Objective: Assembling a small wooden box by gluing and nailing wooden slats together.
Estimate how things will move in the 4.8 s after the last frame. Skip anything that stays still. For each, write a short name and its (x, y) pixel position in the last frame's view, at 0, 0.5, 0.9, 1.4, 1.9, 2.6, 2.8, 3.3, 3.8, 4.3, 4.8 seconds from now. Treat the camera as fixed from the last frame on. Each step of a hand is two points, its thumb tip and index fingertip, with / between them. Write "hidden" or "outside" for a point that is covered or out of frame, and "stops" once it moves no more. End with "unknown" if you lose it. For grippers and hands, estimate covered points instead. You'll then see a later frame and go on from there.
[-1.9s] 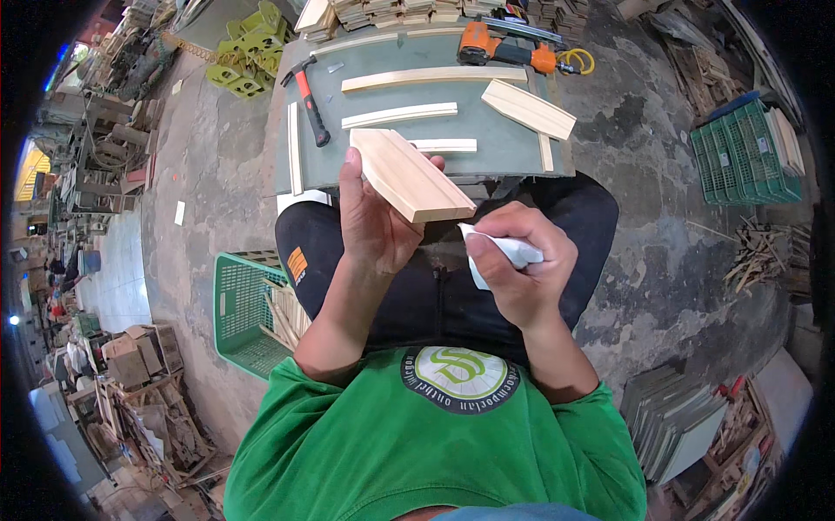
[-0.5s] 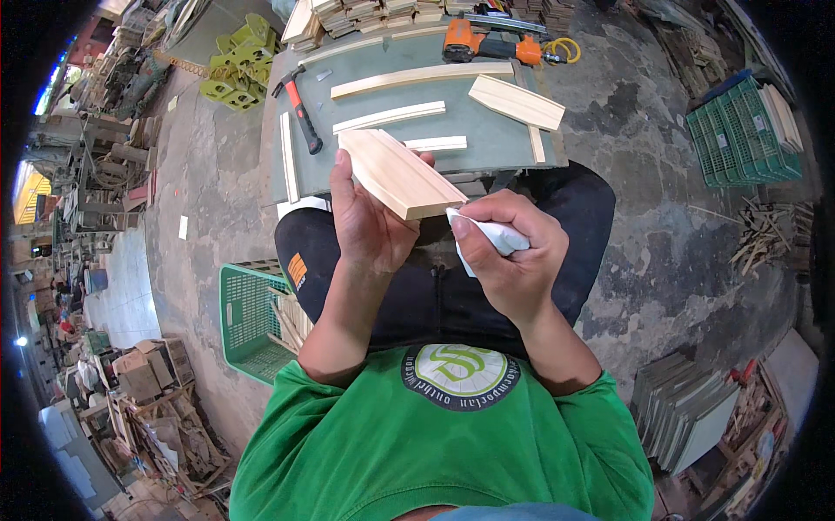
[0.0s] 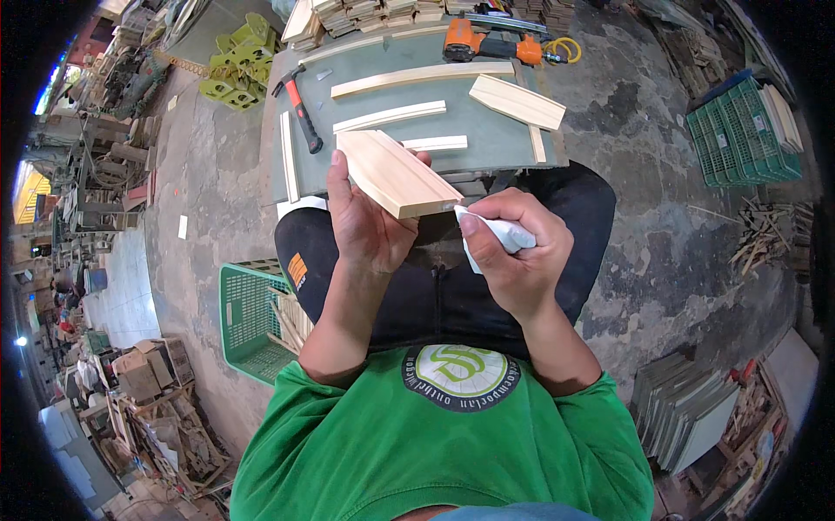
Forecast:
tapered grooved wooden side piece: (394, 171) (391, 169) (362, 126) (412, 115) (404, 119) (393, 125) stops
tapered grooved wooden side piece: (518, 102) (518, 102) (518, 102) (518, 102) (516, 100) (444, 200) (447, 240) (448, 262) (428, 244) (440, 250) (434, 238)
white glue pouch: (501, 234) (504, 227) (509, 249) (513, 245) (513, 242) (521, 221) (506, 227) (507, 244) (506, 248) (506, 242) (511, 231)
left hand: (327, 155)/(396, 137) (329, 155)/(396, 137) (356, 116)/(366, 108) (404, 112)/(392, 94) (485, 109)/(512, 75) (415, 203)/(427, 125) (434, 284)/(453, 176) (435, 312)/(461, 198) (409, 306)/(429, 174) (423, 309)/(448, 193) (417, 302)/(437, 180)
right hand: (462, 220)/(472, 213) (469, 213)/(477, 209) (494, 228)/(496, 229) (514, 215)/(503, 222) (530, 207)/(507, 214) (558, 188)/(516, 183) (496, 217)/(494, 203) (468, 237)/(476, 219) (467, 235)/(478, 226) (462, 231)/(475, 221) (472, 217)/(483, 209)

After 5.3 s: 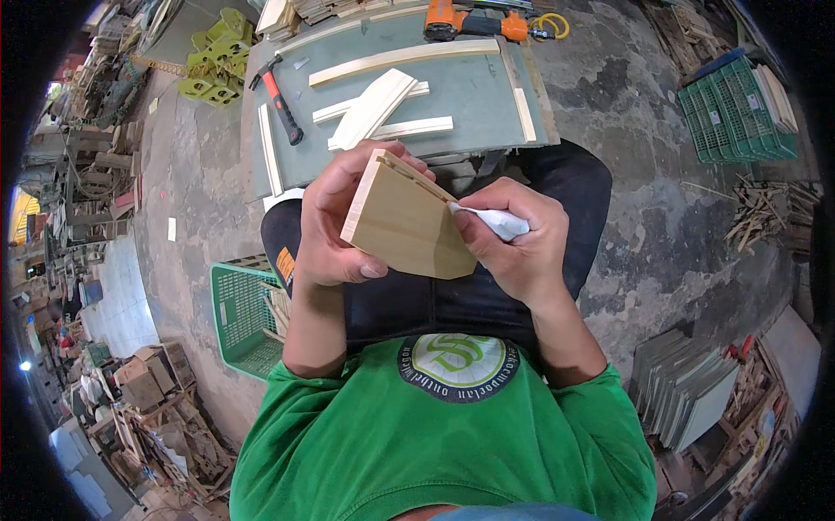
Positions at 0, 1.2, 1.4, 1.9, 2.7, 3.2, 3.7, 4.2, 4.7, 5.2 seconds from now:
tapered grooved wooden side piece: (407, 219) (365, 196) (422, 224) (444, 235) (440, 231) (430, 216) (390, 184) (389, 185) (385, 186) (378, 163)
white glue pouch: (498, 223) (518, 228) (529, 235) (528, 228) (523, 230) (521, 230) (507, 241) (511, 237) stops
left hand: (381, 291)/(395, 144) (318, 179)/(358, 129) (429, 272)/(435, 180) (439, 270)/(471, 189) (433, 266)/(467, 184) (439, 255)/(446, 165) (297, 152)/(364, 133) (296, 150)/(364, 131) (295, 149)/(362, 128) (365, 131)/(369, 122)
right hand: (458, 217)/(464, 207) (504, 202)/(505, 200) (502, 217)/(504, 212) (486, 215)/(494, 211) (481, 219)/(487, 217) (482, 220)/(489, 216) (469, 228)/(477, 224) (470, 223)/(480, 220) (482, 212)/(488, 208) (524, 195)/(507, 195)

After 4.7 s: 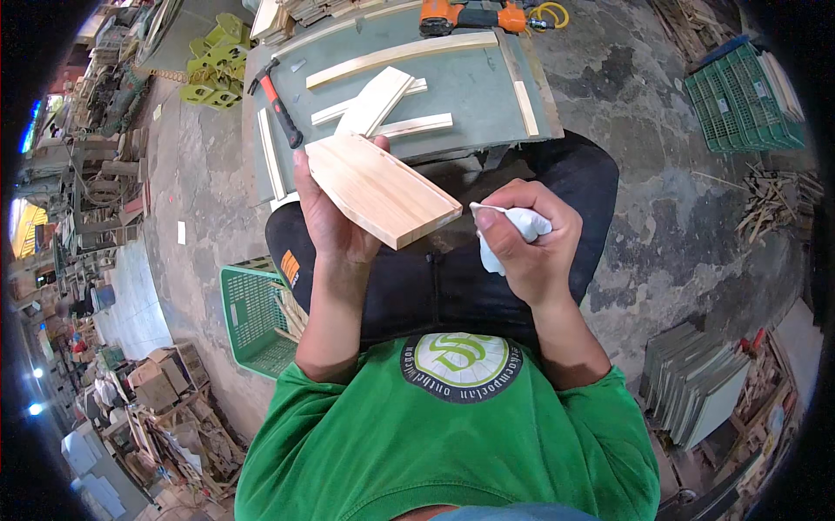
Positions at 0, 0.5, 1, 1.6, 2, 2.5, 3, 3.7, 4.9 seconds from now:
tapered grooved wooden side piece: (382, 189) (375, 164) (352, 76) (343, 76) stops
white glue pouch: (515, 228) (515, 228) (516, 217) outside (375, 18) stops
thin square plywood panel: (283, 201) (283, 201) (283, 201) (283, 201) (283, 201) (292, 206) (266, 211) (202, 183) (485, 187)
left hand: (290, 156)/(357, 131) (361, 133)/(366, 122) (355, 54)/(352, 51) (236, 215)/(243, 215) (306, 237)/(299, 238) (299, 233)/(298, 228) (271, 226)/(275, 227) (205, 227)/(213, 214) (394, 185)/(418, 207)
right hand: (478, 214)/(485, 209) (527, 191)/(510, 191) (532, 185)/(510, 186) outside (405, 40)/(410, 29) (403, 118)/(411, 107) (405, 137)/(408, 127) (266, 191)/(265, 165) (570, 169)/(541, 167)

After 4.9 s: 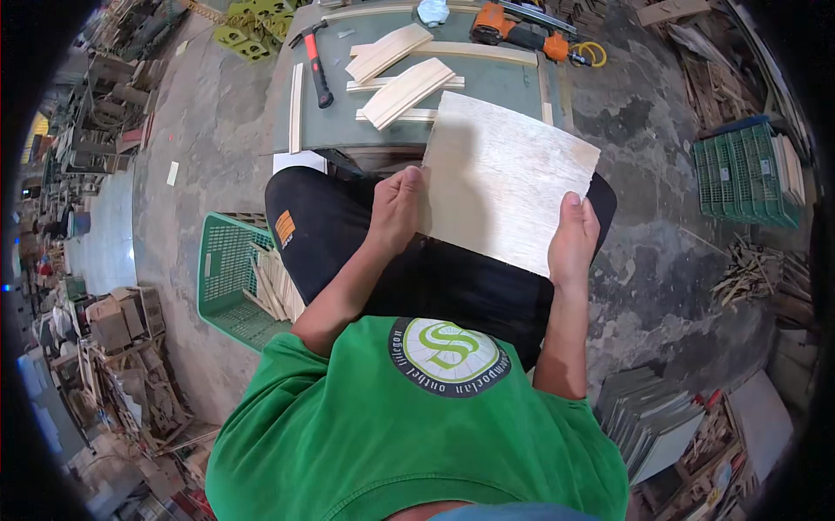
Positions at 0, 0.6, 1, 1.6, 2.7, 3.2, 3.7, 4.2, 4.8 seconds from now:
tapered grooved wooden side piece: (407, 92) (407, 92) (407, 92) (407, 92) (407, 92) (407, 92) (407, 92) (413, 87) (426, 129)
thin square plywood panel: (508, 182) (482, 187) (469, 196) (456, 178) (463, 192) (468, 185) (513, 193) (560, 192) (533, 158)
left hand: (415, 165)/(431, 192) (383, 125)/(411, 149) (373, 124)/(390, 148) (375, 146)/(391, 168) (404, 147)/(406, 167) (393, 158)/(413, 177) (450, 210)/(441, 235) (406, 108)/(389, 91) (426, 145)/(431, 116)
right hand: (578, 189)/(552, 182) (555, 188)/(535, 177) (542, 191)/(524, 185) (533, 199)/(514, 216) (549, 143)/(541, 151) (547, 196)/(539, 192) (589, 221)/(575, 210) (620, 234)/(604, 221) (582, 200)/(575, 192)

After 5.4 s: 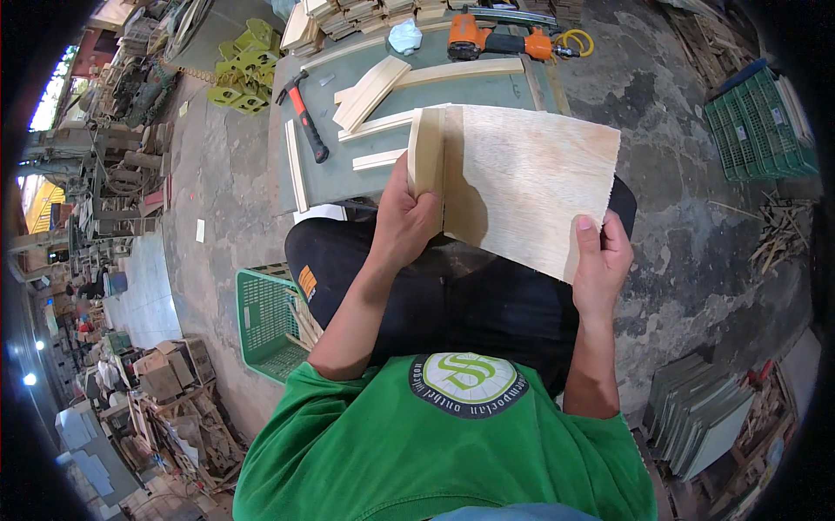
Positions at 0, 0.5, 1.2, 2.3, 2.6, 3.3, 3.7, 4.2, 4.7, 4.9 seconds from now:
tapered grooved wooden side piece: (427, 167) (426, 169) (420, 182) (281, 271) (290, 254) (313, 249) (318, 248) (324, 249) stops
tapered grooved wooden side piece: (372, 92) (372, 92) (372, 92) (372, 86) (440, 144) (476, 202) (483, 211) (483, 215) (477, 210) (477, 207)
thin square plywood panel: (526, 186) (524, 192) (515, 194) (343, 238) (352, 220) (386, 224) (394, 225) stops
left hand: (434, 192)/(435, 147) (434, 196)/(435, 151) (426, 199)/(425, 155) (280, 273)/(282, 249) (287, 253)/(289, 227) (314, 249)/(313, 224) (321, 248)/(319, 221) (326, 247)/(327, 223) stops
right hand: (584, 216)/(578, 209) (580, 219)/(572, 213) (577, 208)/(565, 201) (401, 80)/(370, 62) (447, 154)/(451, 138) (479, 213)/(477, 182) (484, 222)/(483, 188) (480, 221)/(482, 191) (475, 214)/(476, 189) (476, 209)/(475, 187)

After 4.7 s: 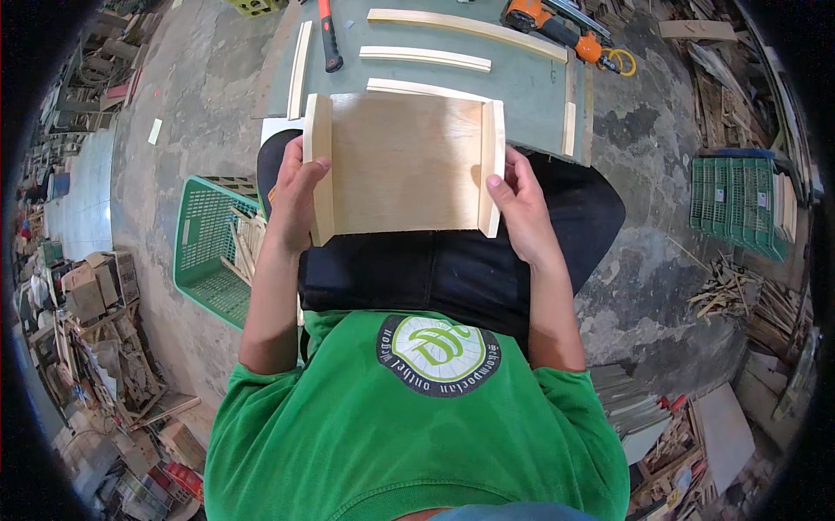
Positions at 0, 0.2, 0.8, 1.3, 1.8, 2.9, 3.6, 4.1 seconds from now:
tapered grooved wooden side piece: (318, 165) (318, 166) (253, 198) (373, 60) (416, 51) (403, 69) (283, 156) (278, 160)
tapered grooved wooden side piece: (492, 168) (490, 163) (416, 163) (515, 63) (545, 63) (544, 86) (444, 147) (439, 149)
thin square plywood panel: (406, 163) (405, 163) (342, 174) (445, 68) (478, 67) (470, 90) (364, 152) (356, 150)
short grooved wooden slat: (427, 56) (427, 56) (427, 56) outside outside (485, 15) (501, 42) (508, 45)
short grooved wooden slat: (429, 89) (429, 89) (429, 89) (429, 89) (429, 89) (429, 89) (429, 89) (476, 82)
left hand: (322, 158)/(328, 136) (320, 158)/(328, 137) (241, 195)/(264, 177) (378, 48)/(384, 44) (426, 41)/(425, 38) (411, 59)/(415, 56) (279, 146)/(297, 132) (264, 152)/(292, 141)
right hand: (493, 171)/(493, 148) (495, 167)/(491, 146) (450, 64)/(449, 49) (555, 23)/(553, 11) (553, 27)/(548, 17) (531, 25)/(523, 16) (518, 59)/(521, 44) (486, 121)/(489, 107)

